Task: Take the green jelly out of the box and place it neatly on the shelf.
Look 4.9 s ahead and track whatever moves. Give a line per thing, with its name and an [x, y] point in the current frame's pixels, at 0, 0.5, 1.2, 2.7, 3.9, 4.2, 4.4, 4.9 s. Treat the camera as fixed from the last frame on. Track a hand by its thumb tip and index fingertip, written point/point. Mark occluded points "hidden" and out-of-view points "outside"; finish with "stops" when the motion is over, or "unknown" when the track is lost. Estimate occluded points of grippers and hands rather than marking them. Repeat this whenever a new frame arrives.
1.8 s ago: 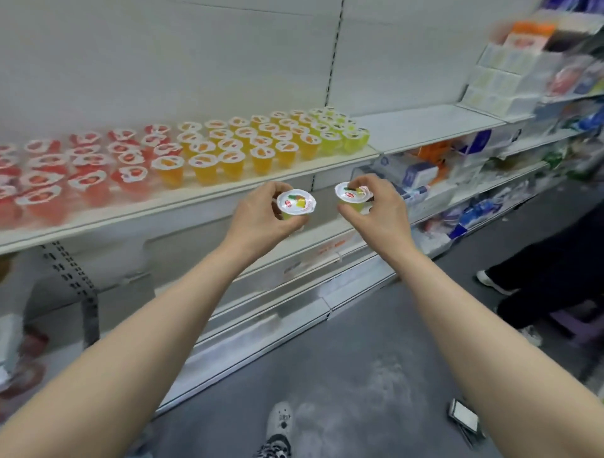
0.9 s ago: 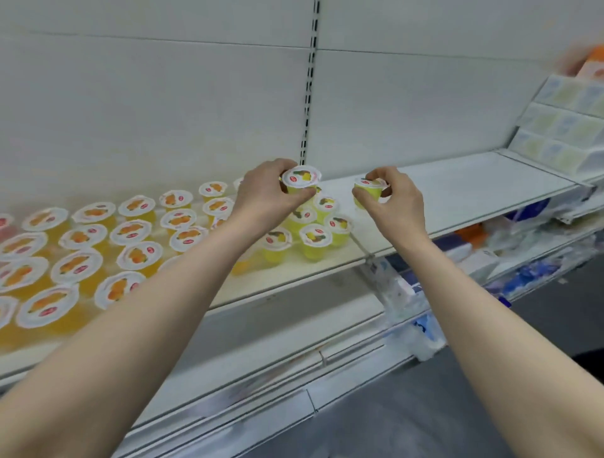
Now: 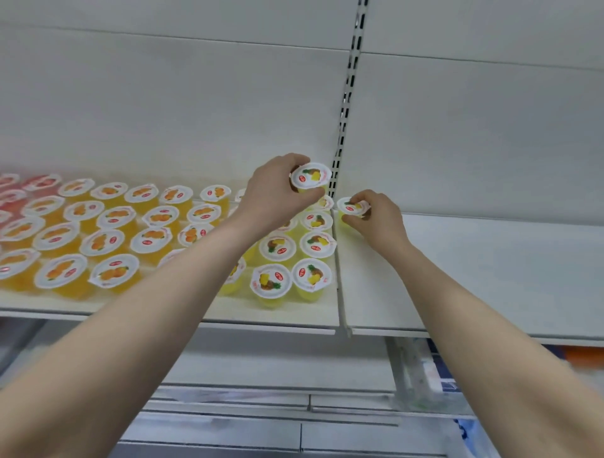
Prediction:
green jelly cup: [311, 178] [354, 202] [357, 231] hidden hidden hidden hidden hidden
left hand: [323, 189]/[309, 163] [366, 216]/[352, 190] [370, 242]/[346, 217] outside outside outside outside outside
right hand: [343, 216]/[351, 206] [390, 211]/[377, 188] [388, 199]/[380, 180] outside outside outside outside outside

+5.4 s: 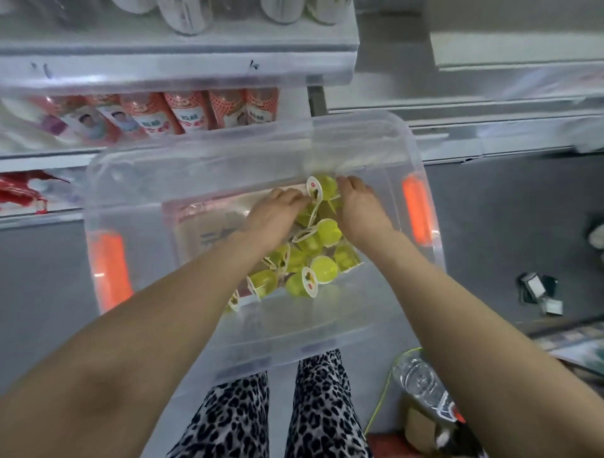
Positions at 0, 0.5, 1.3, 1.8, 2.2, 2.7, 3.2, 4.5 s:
green jelly cup: hidden [311, 202] [365, 185] outside outside outside outside outside
green jelly cup: hidden [269, 208] [294, 200] [517, 147] outside outside outside outside
left hand: [293, 224]/[307, 196] [270, 221]/[265, 189] [308, 228]/[290, 187] [531, 195]/[521, 138] outside outside outside outside
right hand: [345, 211]/[341, 173] [332, 209]/[321, 193] [353, 203]/[380, 166] outside outside outside outside outside

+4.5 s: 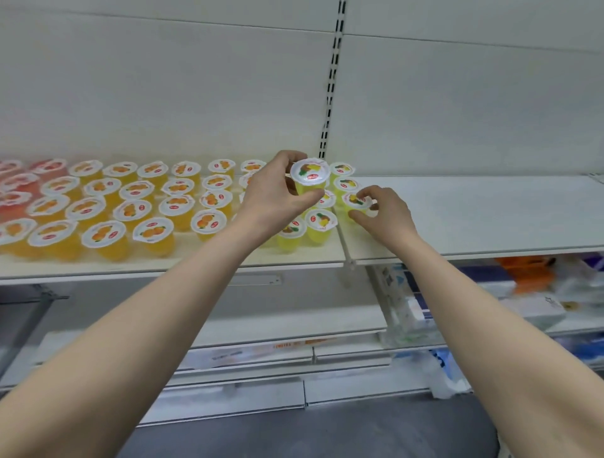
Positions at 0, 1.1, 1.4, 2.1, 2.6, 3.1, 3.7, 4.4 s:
green jelly cup: [310, 177] [362, 223] [359, 225] [359, 225] hidden hidden hidden hidden
left hand: [323, 191]/[308, 162] [378, 237]/[349, 206] [371, 224]/[341, 200] [123, 237]/[105, 212] outside outside outside outside
right hand: [350, 212]/[357, 199] [390, 182]/[387, 176] [383, 178]/[381, 165] [185, 219]/[192, 193] outside outside outside outside

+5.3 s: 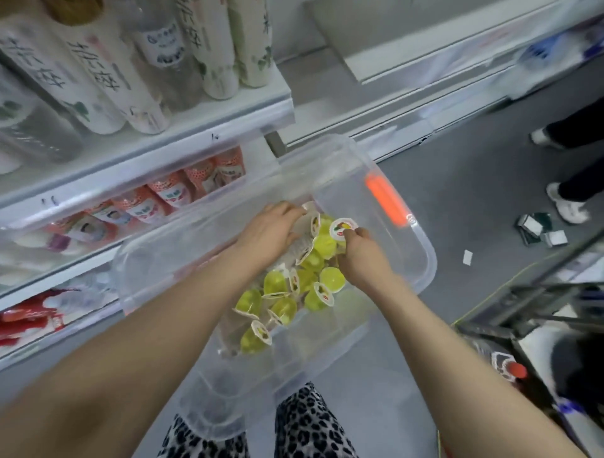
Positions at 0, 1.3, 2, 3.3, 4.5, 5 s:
green jelly cup: hidden [302, 223] [330, 238] outside outside outside
green jelly cup: hidden hidden [259, 263] [543, 163] outside outside
left hand: [295, 234]/[304, 208] [257, 263]/[270, 241] [258, 285]/[267, 249] [543, 194]/[533, 138] outside outside
right hand: [339, 257]/[346, 234] [311, 235]/[311, 213] [315, 245]/[334, 242] outside outside outside

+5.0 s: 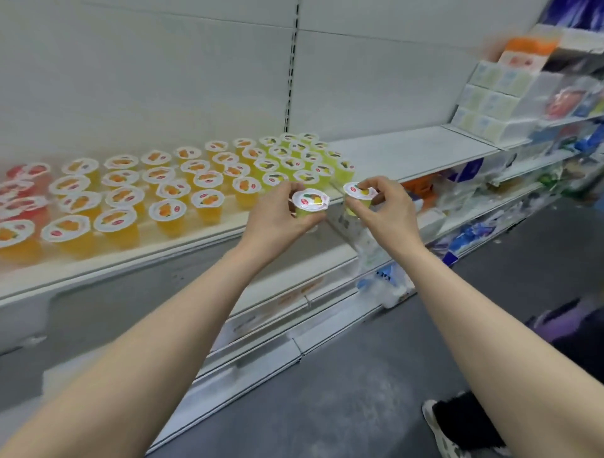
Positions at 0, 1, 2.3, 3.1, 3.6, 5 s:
green jelly cup: [360, 195] [344, 135] [339, 129] [339, 129] hidden hidden
green jelly cup: [310, 203] [313, 111] [345, 140] [345, 144] hidden hidden
left hand: [325, 214]/[306, 191] [321, 118]/[306, 106] [350, 145]/[333, 135] [348, 133]/[329, 125] [300, 135]/[285, 118] unknown
right hand: [349, 199]/[358, 191] [340, 138]/[342, 131] [350, 130]/[342, 121] [348, 119]/[341, 111] [315, 129]/[303, 116] outside

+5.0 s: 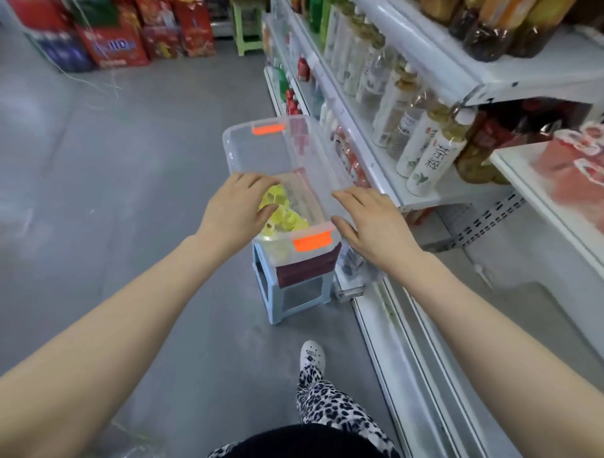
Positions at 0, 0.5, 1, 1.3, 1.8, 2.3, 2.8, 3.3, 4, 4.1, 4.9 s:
green jelly cup: hidden hidden [275, 181] [277, 180] [289, 159] [296, 140] [334, 146] [450, 230] hidden hidden hidden
green jelly cup: hidden hidden hidden hidden hidden [285, 174] [300, 164] [393, 215] outside outside hidden
left hand: [274, 205]/[275, 183] [266, 168]/[266, 155] [265, 176]/[262, 163] [270, 181]/[265, 171] [276, 196]/[280, 194] [287, 180]/[278, 167] [305, 177]/[304, 155] [396, 236]/[403, 210] outside outside unknown
right hand: [338, 217]/[341, 197] [309, 192]/[308, 181] [278, 178]/[274, 173] [276, 182]/[278, 177] [287, 162]/[289, 156] [293, 146]/[297, 138] [328, 154]/[338, 144] [434, 236]/[455, 228] unknown

